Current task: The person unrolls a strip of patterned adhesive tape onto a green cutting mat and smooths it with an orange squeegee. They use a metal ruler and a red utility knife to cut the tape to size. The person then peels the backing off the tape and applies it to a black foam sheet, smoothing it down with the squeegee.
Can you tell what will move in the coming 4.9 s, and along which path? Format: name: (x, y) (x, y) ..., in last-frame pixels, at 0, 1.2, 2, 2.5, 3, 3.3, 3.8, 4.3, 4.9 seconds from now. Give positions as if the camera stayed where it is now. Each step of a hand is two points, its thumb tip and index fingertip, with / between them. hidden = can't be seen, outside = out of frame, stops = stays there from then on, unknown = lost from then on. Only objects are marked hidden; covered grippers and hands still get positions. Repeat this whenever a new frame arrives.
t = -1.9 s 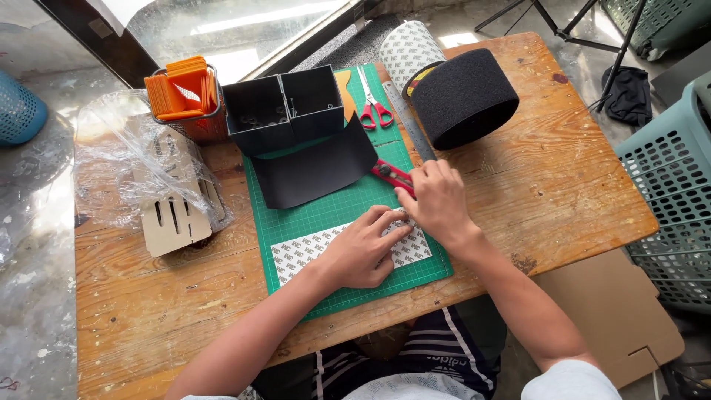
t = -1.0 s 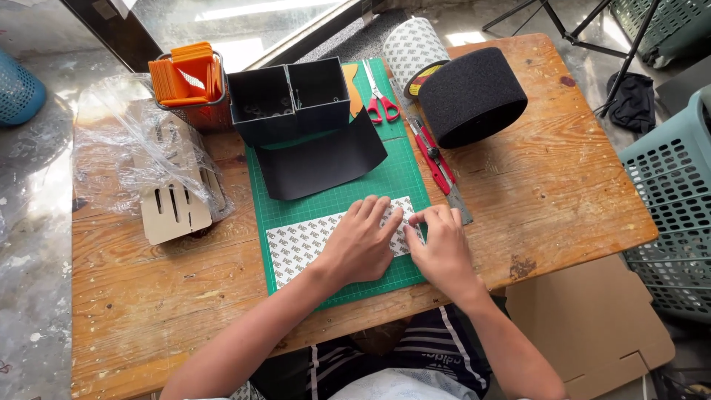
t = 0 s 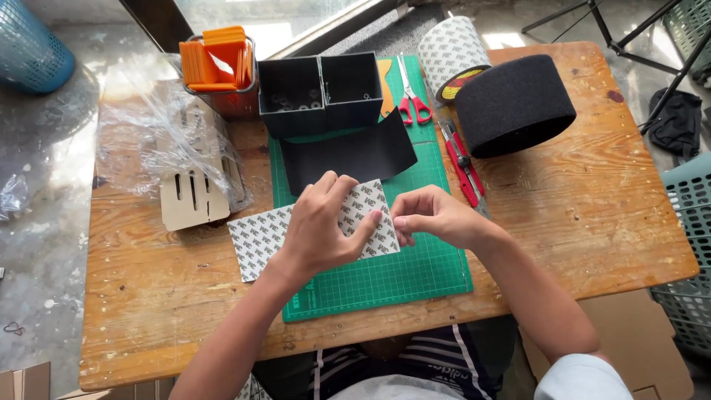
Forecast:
patterned adhesive tape strip: (287, 233) (313, 241) (312, 243) (377, 269) (325, 282) (306, 272) (303, 277) stops
left hand: (375, 219)/(361, 195) (397, 250)/(376, 271) (382, 258)/(374, 281) (266, 282)/(267, 299) (224, 307)/(216, 288) (287, 305)/(293, 282) (287, 306)/(291, 287) (286, 308)/(292, 290) (278, 302)/(286, 281)
right hand: (393, 228)/(391, 232) (390, 255)/(389, 256) (388, 257)/(390, 260) (488, 263)/(494, 271) (473, 271)/(476, 282) (468, 274)/(478, 279) (462, 257)/(463, 244) (478, 242)/(470, 240) (419, 152)/(401, 154)

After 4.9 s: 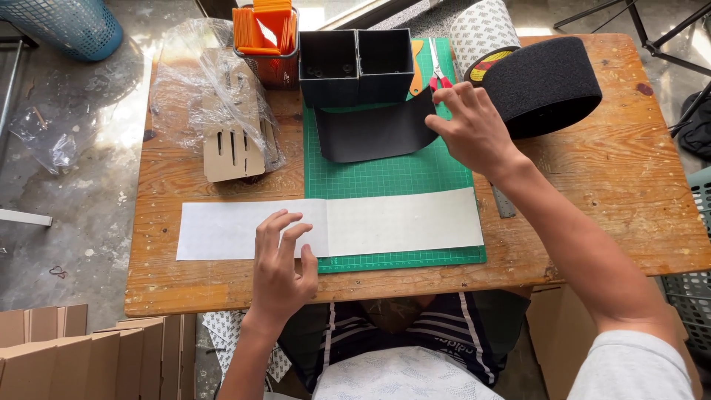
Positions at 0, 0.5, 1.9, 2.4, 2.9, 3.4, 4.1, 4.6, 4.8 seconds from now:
patterned adhesive tape strip: (330, 227) (274, 222) (264, 231) (261, 231) (261, 232) (261, 232) (263, 232) (269, 229) (269, 226)
black foam sheet: (375, 130) (404, 221) (407, 224) (405, 223) stops
left hand: (302, 246)/(312, 226) (316, 246)/(318, 193) (313, 229)/(321, 211) (311, 230)/(323, 209) (310, 229)/(323, 206) stops
right hand: (444, 119)/(427, 119) (496, 168)/(500, 156) (475, 207)/(474, 205) (472, 207)/(470, 205) (473, 208)/(470, 204) (470, 208)/(467, 205) (470, 210)/(473, 213) (470, 212)/(475, 221) (470, 210)/(474, 219)

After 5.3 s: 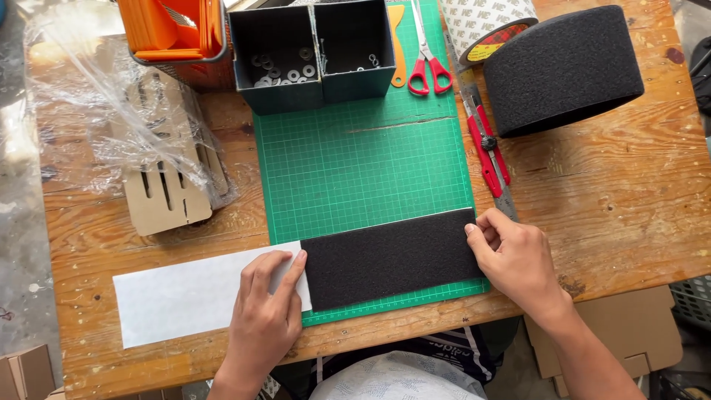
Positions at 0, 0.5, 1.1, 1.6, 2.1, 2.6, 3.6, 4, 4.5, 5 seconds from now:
patterned adhesive tape strip: (235, 289) (235, 288) (235, 293) (233, 297) (313, 334) (317, 293) (286, 255) (292, 259) (299, 260) (302, 260)
black foam sheet: (391, 259) (390, 259) (390, 260) (384, 267) (409, 321) (405, 268) (385, 227) stops
orange squeegee: (398, 47) (398, 47) (398, 47) (398, 47) (398, 47) (398, 47) (398, 71) (430, 142) (481, 254) (476, 252)
left hand: (289, 282)/(303, 252) (289, 282)/(304, 251) (289, 286)/(303, 255) (291, 290)/(303, 261) (296, 384)/(297, 345) (255, 394)/(238, 380) (427, 331)/(416, 291) (427, 335)/(419, 295) (465, 336)/(442, 300) (503, 348)/(483, 292)
right hand: (471, 228)/(480, 239) (470, 226)/(483, 237) (465, 229)/(490, 234) (474, 254)/(432, 231) (483, 349)/(474, 310) (466, 270)/(460, 265) (414, 49)/(412, 47) (440, 47)/(450, 43) (490, 259)/(477, 251) (483, 257)/(469, 253)

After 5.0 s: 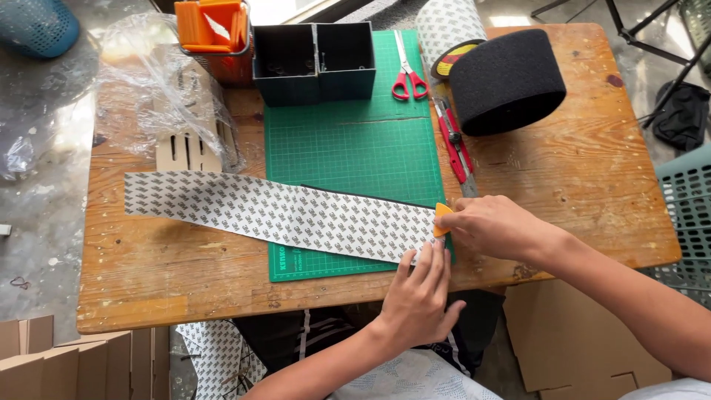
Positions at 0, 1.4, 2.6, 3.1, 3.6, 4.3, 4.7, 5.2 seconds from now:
patterned adhesive tape strip: (295, 216) (274, 222) (270, 209) (302, 204) (305, 204) (303, 204) (300, 213) (300, 213)
black foam sheet: (369, 197) hidden hidden hidden (381, 193) stops
orange squeegee: (443, 219) (287, 206) (227, 158) (289, 158) (458, 240) (444, 240) (428, 239) (433, 243)
left hand: (464, 302)/(447, 250) (452, 308)/(440, 261) (453, 301)/(445, 273) (454, 303)/(450, 258) (465, 320)/(464, 273) (458, 317)/(452, 271) stops
right hand: (452, 229)/(441, 228) (296, 215)/(295, 217) (225, 179)/(228, 179) (302, 184)/(289, 162) (463, 259)/(455, 248) (454, 265)/(450, 256) (444, 260)/(431, 247) (449, 261)/(445, 259)

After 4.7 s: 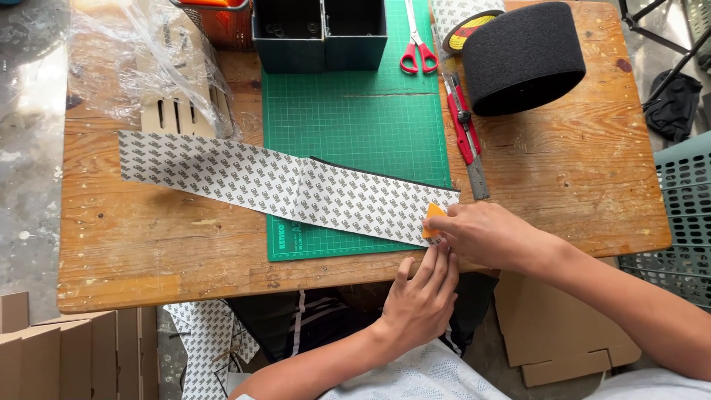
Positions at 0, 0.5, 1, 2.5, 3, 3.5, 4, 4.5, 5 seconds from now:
patterned adhesive tape strip: (300, 190) (299, 189) (294, 194) (285, 195) (286, 194) (286, 190) (279, 191) (277, 194) (274, 199)
black foam sheet: (383, 176) (384, 176) (378, 176) (370, 173) (371, 173) (370, 171) (366, 171) (315, 167) (323, 170)
orange squeegee: (433, 220) (439, 225) (387, 214) (434, 227) (432, 233) (390, 228) (295, 218) (345, 197) (336, 194)
left hand: (452, 293)/(453, 255) (454, 297)/(453, 255) (455, 296)/(452, 257) (466, 307)/(463, 261) (459, 308)/(467, 268) (453, 302)/(450, 273) (450, 308)/(445, 270) (442, 284)/(436, 246) (462, 281)/(422, 227)
right hand: (446, 242)/(434, 229) (452, 243)/(448, 241) (418, 222)/(406, 229) (446, 240)/(439, 237) (449, 247)/(435, 248) (421, 239)/(406, 244) (319, 224)/(308, 232) (341, 203)/(342, 205) (345, 204)/(345, 211)

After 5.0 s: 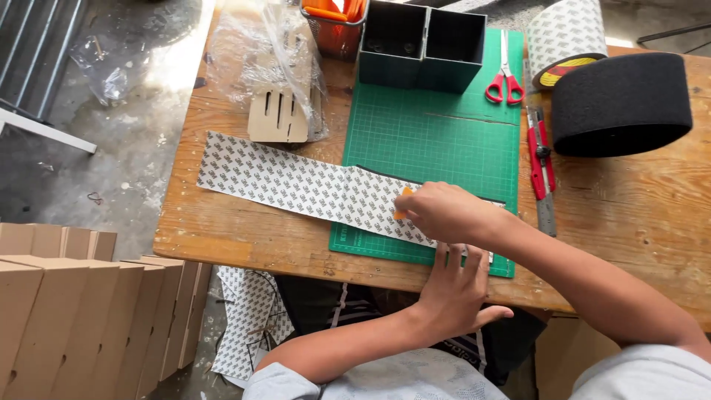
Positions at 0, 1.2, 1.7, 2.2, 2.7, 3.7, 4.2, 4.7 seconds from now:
patterned adhesive tape strip: (344, 196) (354, 197) (355, 199) (353, 199) (347, 199) (350, 201) (349, 199) (404, 248)
black foam sheet: (394, 178) (416, 182) (418, 185) (414, 183) (373, 174) (425, 184) (375, 174) (413, 160)
orange squeegee: (403, 202) (468, 206) (456, 200) (439, 195) (393, 177) (414, 208) (399, 173) (524, 215)
left hand: (513, 313)/(481, 251) (511, 303)/(490, 243) (520, 312)/(493, 248) (517, 311)/(491, 251) (517, 310)/(491, 256) (481, 290)/(462, 244) (466, 276)/(458, 242) (412, 241)/(401, 201)
right hand: (411, 213)/(408, 220) (470, 217)/(465, 213) (455, 209)/(454, 214) (438, 206)/(438, 211) (397, 191)/(394, 196) (421, 216)/(419, 218) (397, 177)/(397, 170) (520, 236)/(527, 209)

